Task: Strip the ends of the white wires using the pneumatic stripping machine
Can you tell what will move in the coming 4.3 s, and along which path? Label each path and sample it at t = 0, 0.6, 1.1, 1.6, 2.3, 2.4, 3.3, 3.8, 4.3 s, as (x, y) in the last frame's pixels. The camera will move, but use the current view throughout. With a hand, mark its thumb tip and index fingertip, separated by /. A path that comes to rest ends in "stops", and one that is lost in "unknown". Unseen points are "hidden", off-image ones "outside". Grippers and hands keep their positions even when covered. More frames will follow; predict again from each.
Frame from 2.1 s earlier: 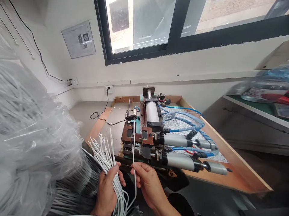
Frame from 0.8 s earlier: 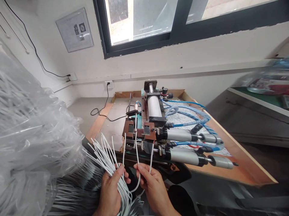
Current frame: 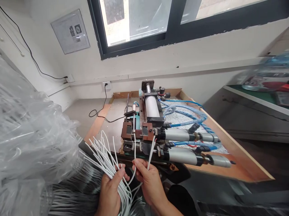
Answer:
bundle of white wires: (114, 173) (112, 169) (114, 167) (114, 166) (116, 164) (116, 165) (116, 170) (116, 168) (112, 170)
small bunch of white wires: (147, 167) (143, 163) (144, 168) (147, 163) (146, 157) (146, 159) (143, 164) (148, 161) (142, 163)
left hand: (123, 168)/(123, 167) (120, 163)/(118, 158) (123, 161)/(123, 160) (122, 159)/(124, 157) (128, 160)/(126, 161) (130, 162)/(128, 164) (128, 166)/(127, 169) (126, 164)/(125, 164) (126, 168)/(123, 169)
right hand: (135, 160)/(133, 164) (132, 160)/(128, 163) (130, 172)/(130, 175) (133, 158)/(130, 160) (134, 152)/(133, 156) (134, 152)/(130, 157) (131, 160)/(128, 169) (136, 154)/(135, 161) (131, 158)/(129, 167)

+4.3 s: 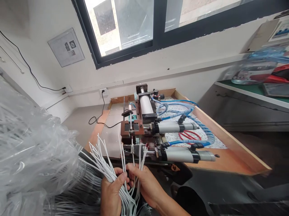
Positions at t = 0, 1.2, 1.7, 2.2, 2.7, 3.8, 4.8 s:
small bunch of white wires: (140, 166) (147, 164) (141, 166) (148, 167) (141, 178) (145, 179) (148, 181)
left hand: (126, 173)/(123, 174) (126, 171)/(124, 174) (130, 176)/(128, 180) (129, 178)/(127, 174) (125, 175)/(125, 174) (120, 173)/(120, 176) (122, 173)/(121, 176)
right hand: (129, 163)/(128, 172) (134, 159)/(134, 165) (130, 161)/(129, 167) (135, 162)/(134, 169) (127, 181)/(129, 187) (132, 175)/(128, 173) (136, 177)/(130, 179)

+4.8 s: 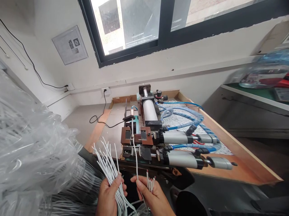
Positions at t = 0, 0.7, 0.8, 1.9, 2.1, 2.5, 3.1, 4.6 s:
bundle of white wires: (113, 179) (111, 179) (112, 179) (115, 182) (116, 182) (114, 184) (116, 184) (112, 178)
small bunch of white wires: (149, 185) (147, 195) (147, 196) hidden hidden hidden hidden hidden
small bunch of white wires: hidden hidden hidden (135, 166) (143, 172) (148, 175) (141, 176) (149, 166)
left hand: (122, 174)/(120, 177) (119, 174)/(118, 176) (120, 175)/(120, 176) (128, 182)/(127, 182) (127, 183)/(127, 181) (125, 180)/(122, 179) (127, 183)/(128, 185) (120, 170)/(122, 170)

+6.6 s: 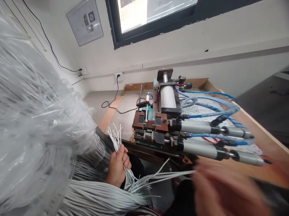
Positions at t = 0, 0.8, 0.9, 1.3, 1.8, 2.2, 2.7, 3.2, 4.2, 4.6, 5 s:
bundle of white wires: (119, 151) (127, 162) (128, 161) (124, 158) (124, 157) (125, 156) (124, 153) (126, 156) (123, 156) (127, 159) (124, 157)
small bunch of white wires: hidden hidden hidden (144, 153) (145, 148) (150, 152) (154, 149) (152, 150) (152, 148) (155, 154) (160, 161)
left hand: (122, 144)/(126, 151) (134, 160)/(132, 158) (134, 162)/(133, 158) (131, 157)/(130, 156) (132, 157)/(130, 156) (134, 156)/(133, 158) (128, 150)/(129, 150) (135, 157)/(132, 156) (133, 155)/(129, 155) (137, 159)/(136, 160) (130, 154)/(129, 155)
right hand: (165, 171)/(170, 161) (134, 163)/(128, 161) (136, 155)/(131, 157) (144, 149)/(140, 154) (144, 143)/(141, 148) (138, 150)/(134, 153) (147, 142)/(143, 144) (142, 143)/(137, 145) (144, 141)/(138, 145) (140, 150)/(137, 156) (143, 156)/(140, 165)

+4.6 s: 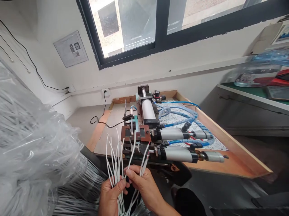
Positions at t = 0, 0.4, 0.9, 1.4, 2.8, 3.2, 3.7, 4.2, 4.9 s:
bundle of white wires: (116, 180) (113, 179) (114, 181) (113, 176) (113, 180) (113, 180) (108, 180) (115, 192) (118, 192)
small bunch of white wires: (142, 169) (148, 176) (143, 170) (146, 169) (145, 172) (144, 171) (151, 194) outside outside
left hand: (126, 178)/(125, 179) (119, 174)/(119, 176) (122, 177)/(121, 177) (117, 172)/(119, 171) (119, 177)/(121, 178) (118, 176)/(119, 177) (116, 173)/(118, 170) (123, 186)/(123, 190) (128, 189)/(129, 184)
right hand: (127, 168)/(125, 175) (132, 173)/(130, 184) (129, 170)/(127, 169) (134, 162)/(132, 170) (131, 168)/(128, 173) (131, 166)/(128, 175) (140, 195)/(139, 206) outside outside

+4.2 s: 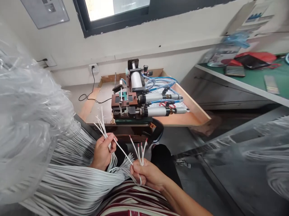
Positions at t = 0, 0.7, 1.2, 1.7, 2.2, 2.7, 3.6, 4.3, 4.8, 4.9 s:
bundle of white wires: (107, 139) (109, 141) (103, 138) (109, 133) (106, 134) (104, 128) (105, 122) (112, 133) (110, 133) (110, 133)
small bunch of white wires: (141, 160) (134, 155) (139, 153) hidden hidden hidden hidden hidden hidden hidden
small bunch of white wires: hidden hidden hidden hidden (122, 123) (122, 118) (131, 119) (130, 119) (135, 127) (135, 126)
left hand: (113, 134)/(113, 138) (117, 137)/(118, 135) (110, 133)/(111, 135) (113, 129)/(112, 129) (111, 129)/(113, 131) (107, 124)/(109, 125) (106, 117)/(107, 114) (122, 132)/(121, 131) (115, 129)/(116, 131) (115, 129)/(115, 131)
right hand: (134, 165)/(132, 175) (128, 158)/(129, 169) (133, 153)/(133, 161) (124, 142)/(120, 139) (121, 124)/(118, 126) (122, 116)/(119, 119) (122, 115)/(119, 118) (120, 114)/(116, 118) (123, 124)/(121, 127) (123, 123)/(121, 127)

